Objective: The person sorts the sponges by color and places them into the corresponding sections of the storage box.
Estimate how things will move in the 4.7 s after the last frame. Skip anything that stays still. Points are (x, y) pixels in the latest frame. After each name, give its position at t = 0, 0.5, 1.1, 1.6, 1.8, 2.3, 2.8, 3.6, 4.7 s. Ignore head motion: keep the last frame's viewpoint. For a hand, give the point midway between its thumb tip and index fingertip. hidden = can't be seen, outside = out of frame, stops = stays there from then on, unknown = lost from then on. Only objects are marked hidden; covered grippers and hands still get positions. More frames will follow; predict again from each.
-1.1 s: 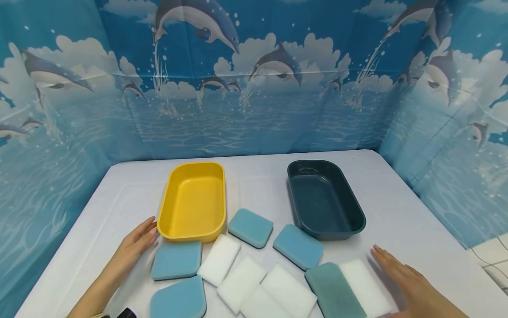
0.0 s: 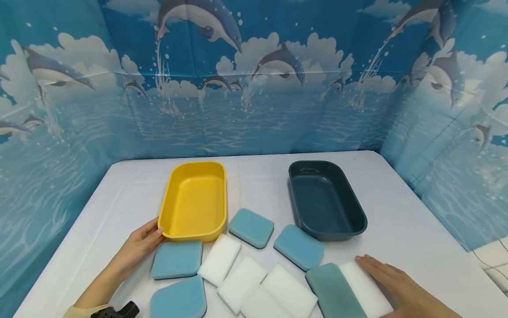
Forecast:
white rectangular sponge: (365, 289) (361, 287) (362, 279) (364, 269) (366, 266) (363, 258) (351, 244) (315, 221) (284, 197)
right hand: (370, 285) (361, 288) (373, 285) (383, 279) (385, 275) (383, 267) (373, 254) (337, 227) (304, 202)

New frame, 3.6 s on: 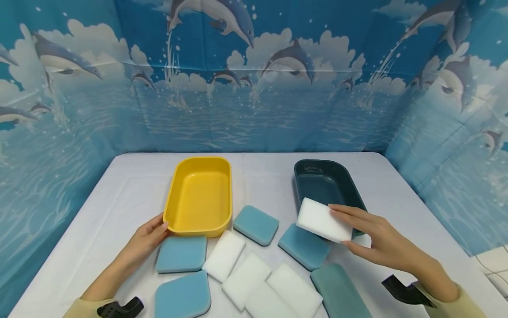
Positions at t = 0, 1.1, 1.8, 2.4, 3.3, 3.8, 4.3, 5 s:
white rectangular sponge: (324, 221) (292, 196) (266, 186) (243, 178) (215, 184) (210, 183) (208, 183) (206, 195)
right hand: (345, 228) (312, 201) (284, 192) (262, 182) (232, 190) (227, 188) (223, 189) (222, 188)

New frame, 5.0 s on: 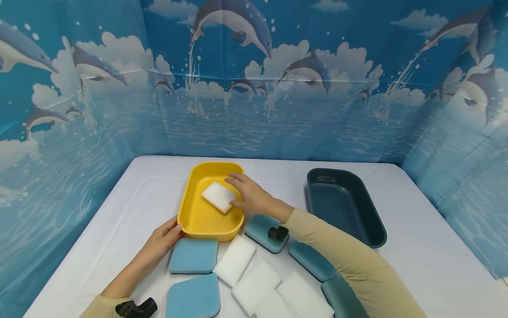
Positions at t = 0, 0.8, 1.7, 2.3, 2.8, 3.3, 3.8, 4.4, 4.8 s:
right hand: (235, 192) (243, 193) (266, 211) (282, 233) (293, 258) (303, 285) (310, 298) (311, 304) (312, 304)

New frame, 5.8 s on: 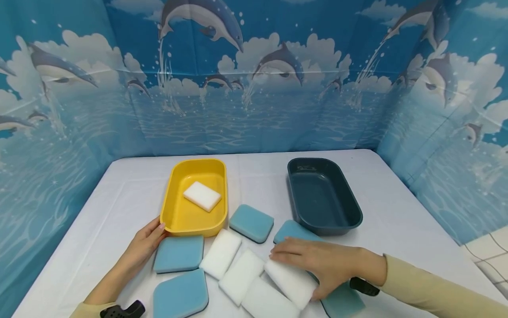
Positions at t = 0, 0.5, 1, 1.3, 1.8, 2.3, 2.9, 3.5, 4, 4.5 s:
white rectangular sponge: (291, 282) (294, 274) (296, 265) (294, 262) (285, 256) (274, 245) (260, 229) (251, 222) (244, 217) (233, 214)
right hand: (296, 279) (299, 271) (301, 260) (299, 258) (290, 252) (282, 242) (268, 227) (259, 220) (251, 215) (241, 213)

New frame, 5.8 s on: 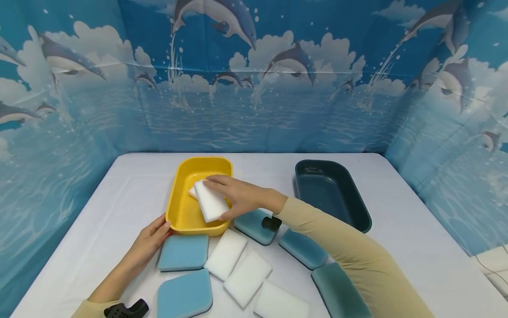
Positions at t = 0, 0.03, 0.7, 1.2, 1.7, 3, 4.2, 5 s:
white rectangular sponge: (212, 201) (212, 200) (199, 209) stops
right hand: (219, 201) (219, 201) (218, 196) (223, 201) (236, 213) (287, 283) (286, 312) (291, 305)

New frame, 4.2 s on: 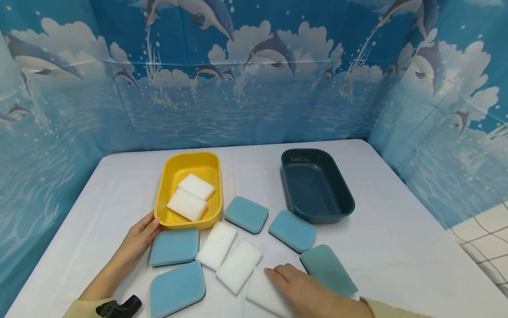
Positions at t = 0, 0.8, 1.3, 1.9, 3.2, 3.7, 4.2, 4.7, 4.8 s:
white rectangular sponge: (270, 292) (272, 289) (269, 270) (253, 232) (217, 176) (208, 167) (203, 166) stops
right hand: (275, 296) (280, 289) (278, 271) (265, 235) (229, 178) (220, 168) (215, 168) stops

